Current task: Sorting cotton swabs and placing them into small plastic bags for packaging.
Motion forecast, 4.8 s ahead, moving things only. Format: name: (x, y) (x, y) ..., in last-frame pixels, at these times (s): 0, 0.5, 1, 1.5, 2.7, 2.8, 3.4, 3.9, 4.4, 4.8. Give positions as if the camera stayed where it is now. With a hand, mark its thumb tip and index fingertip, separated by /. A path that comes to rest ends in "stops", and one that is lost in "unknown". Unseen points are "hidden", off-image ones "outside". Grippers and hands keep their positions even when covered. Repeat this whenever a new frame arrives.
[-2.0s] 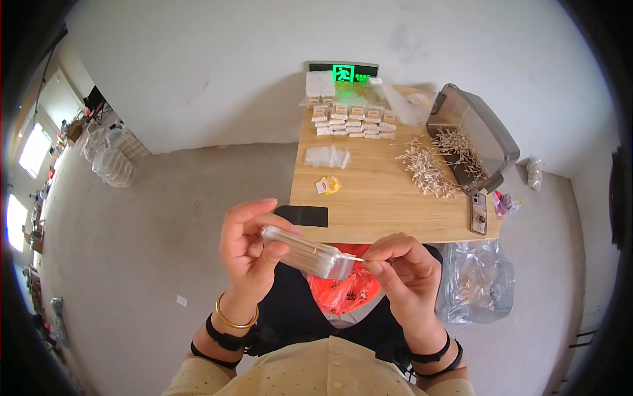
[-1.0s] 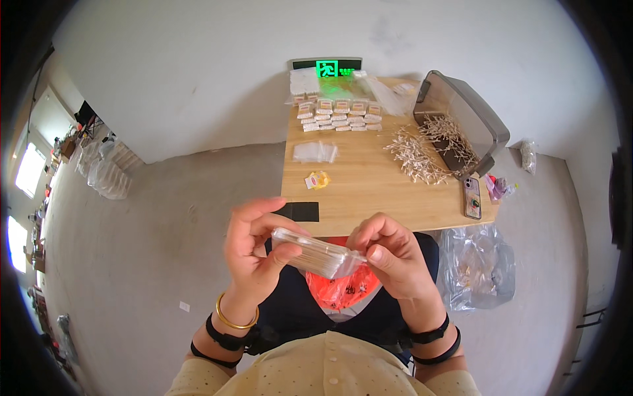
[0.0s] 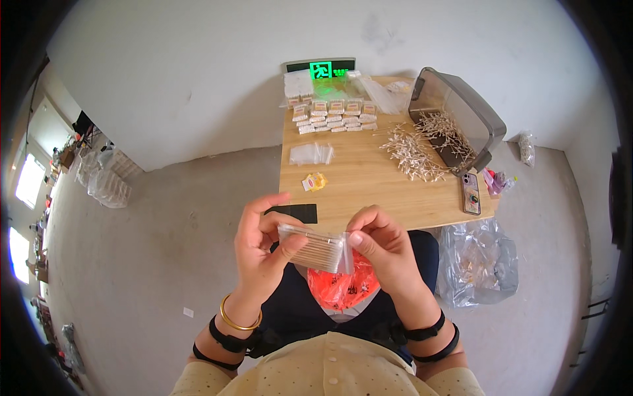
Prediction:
small bag of cotton swabs: (315, 249) (302, 233) (320, 238) (319, 241) (341, 228) (339, 226) (335, 198) (314, 179) (306, 119) (320, 103)
left hand: (307, 238)/(284, 194) (287, 219)/(273, 193) (316, 245)/(311, 219) (303, 228)/(305, 225) (326, 220)/(322, 222) (326, 219)/(323, 222) (305, 200)/(306, 206) (311, 174)/(313, 173) (302, 113)/(307, 115) (318, 100)/(316, 103)
right hand: (352, 237)/(349, 230) (336, 236)/(336, 221) (334, 231)/(336, 225) (336, 229)/(338, 223) (353, 218)/(356, 217) (350, 217)/(353, 214) (342, 205)/(343, 204) (381, 184)/(384, 175) (390, 189)/(395, 178) (388, 189)/(393, 178)

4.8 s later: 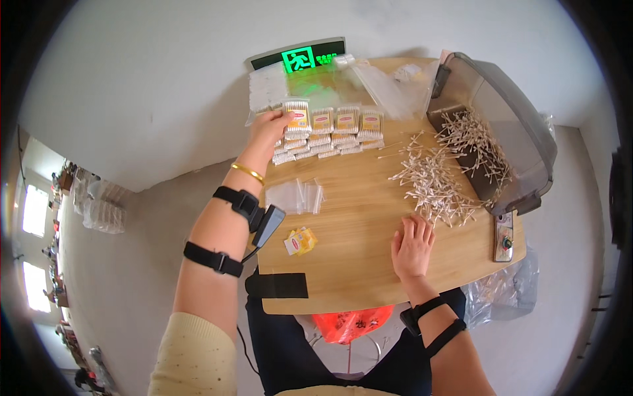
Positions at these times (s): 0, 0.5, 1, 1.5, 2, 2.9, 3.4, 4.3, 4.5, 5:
small bag of cotton swabs: (297, 117) (261, 127) (274, 130) stops
left hand: (293, 113)/(291, 116) (255, 126)/(251, 125) (275, 124)/(275, 125) (270, 125)/(270, 131) (279, 163)/(259, 141) (278, 145)/(260, 133) (256, 119)/(263, 123) (256, 175)/(260, 186) (258, 175)/(263, 189) (261, 175)/(268, 190)

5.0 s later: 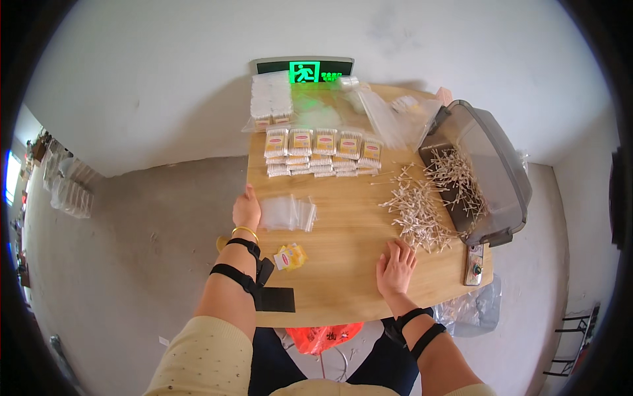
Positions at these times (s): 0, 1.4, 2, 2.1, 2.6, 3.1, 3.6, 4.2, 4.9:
large clear zip bag: (382, 117) (382, 117) (382, 117) (382, 117) (382, 117) (382, 117) (376, 112) (379, 112) (373, 97)
left hand: (249, 183)/(252, 199) (260, 181)/(254, 196) (256, 182)/(250, 198) (256, 182)/(249, 197) (255, 183)/(249, 198) (254, 184)/(249, 198) (252, 185)/(249, 202) (254, 186)/(249, 203) (246, 187)/(244, 189)
right hand: (383, 257)/(391, 243) (385, 256)/(392, 243) (257, 383)/(235, 386) outside outside (356, 133)/(349, 125) (380, 134)/(387, 134) (389, 118)/(394, 119) (408, 64)/(407, 79)

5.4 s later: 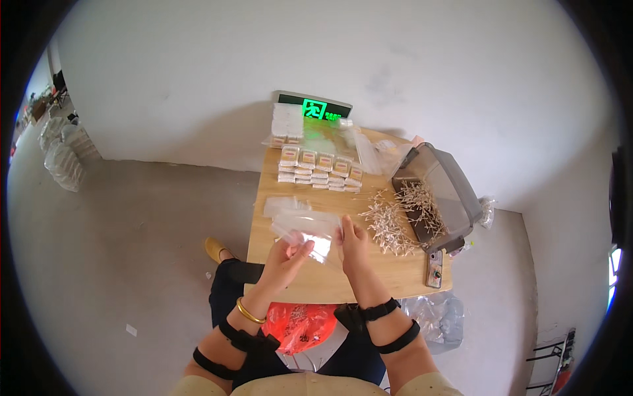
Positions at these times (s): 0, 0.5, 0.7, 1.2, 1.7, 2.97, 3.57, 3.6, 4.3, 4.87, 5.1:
large clear zip bag: (307, 231) (263, 322) (300, 322) (329, 363) (334, 377) (364, 363) (370, 364) (372, 370) (276, 291) (237, 265) (242, 264)
left hand: (310, 243)/(315, 239) (293, 281)/(290, 286) (307, 294)/(308, 295) (304, 311)/(299, 315) (316, 317)/(305, 326) (352, 370)/(344, 372) (322, 323)/(309, 282) (305, 301)/(293, 254) (206, 239)/(225, 236) (174, 249)/(193, 247) (178, 248)/(196, 250)
right hand: (348, 214)/(336, 229) (296, 305)/(307, 297) (306, 314)/(319, 306) (297, 332)/(317, 321) (317, 332)/(316, 328) (313, 282)/(310, 268) (326, 287)/(321, 262) (314, 288)/(310, 264) (339, 307)/(317, 302) (355, 175)/(360, 181) (351, 171)/(355, 173)

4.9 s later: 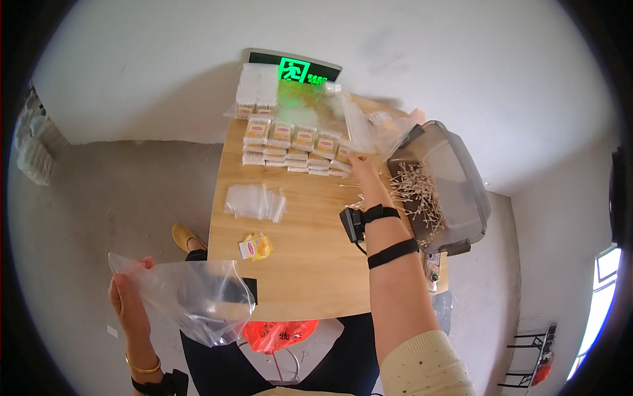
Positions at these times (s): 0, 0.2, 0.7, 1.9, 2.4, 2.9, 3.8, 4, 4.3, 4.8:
large clear zip bag: (193, 295) (200, 294) (200, 301) (186, 356) (190, 349) (259, 344) (283, 379) outside outside outside
small bag of cotton swabs: (344, 153) (352, 156) (342, 145) (307, 284) (305, 306) (300, 371) (289, 356) (268, 391) (334, 395) outside
small bag of cotton swabs: (325, 145) (325, 145) (335, 145) (317, 259) (302, 300) (297, 372) (296, 368) outside outside outside
left hand: (119, 272)/(143, 264) (123, 272)/(147, 268) (128, 280)/(153, 278) (102, 330)/(127, 320) (97, 317)/(125, 300) (149, 305)/(181, 293) outside outside outside outside/(292, 360)
right hand: (353, 154)/(358, 160) (348, 148)/(353, 151) (336, 138)/(346, 142) (314, 264)/(326, 253) (302, 302)/(307, 282) (304, 373)/(281, 345) (288, 370)/(289, 341) (260, 395)/(274, 373) outside/(325, 371) outside

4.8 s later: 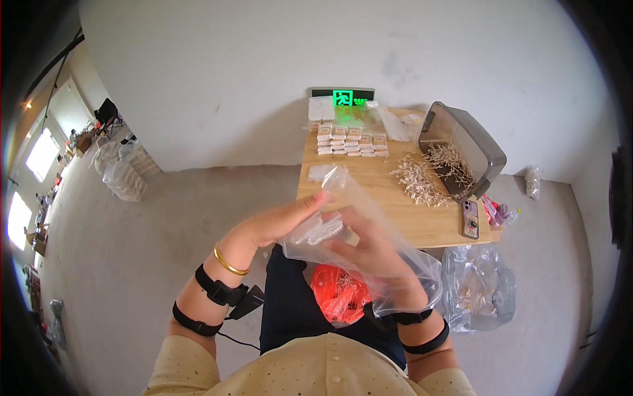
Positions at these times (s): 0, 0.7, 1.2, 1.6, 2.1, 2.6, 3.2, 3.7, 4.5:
large clear zip bag: (356, 238) (360, 256) (355, 263) (355, 260) (358, 254) (359, 251) (352, 249) (353, 237) (353, 250)
small bag of cotton swabs: (318, 234) (302, 258) (300, 262) (305, 259) (307, 256) (309, 252) (309, 245) (313, 233) (321, 251)
small bag of cotton swabs: (324, 227) (334, 224) (316, 226) (319, 224) (319, 222) (319, 219) (318, 220) (321, 212) (324, 233)
left hand: (316, 186)/(335, 202) (325, 250)/(347, 217) (316, 228)/(334, 239) (316, 226)/(334, 234) (304, 206)/(338, 220) (310, 200)/(340, 217) (316, 206)/(334, 221) (331, 213)/(335, 217) (329, 234)/(326, 229)
right hand: (328, 244)/(324, 217) (335, 237)/(332, 216) (333, 243)/(329, 207) (339, 248)/(337, 213) (324, 259)/(334, 221) (324, 256)/(333, 231) (324, 247)/(324, 231) (332, 226)/(326, 220) (381, 147)/(392, 149)

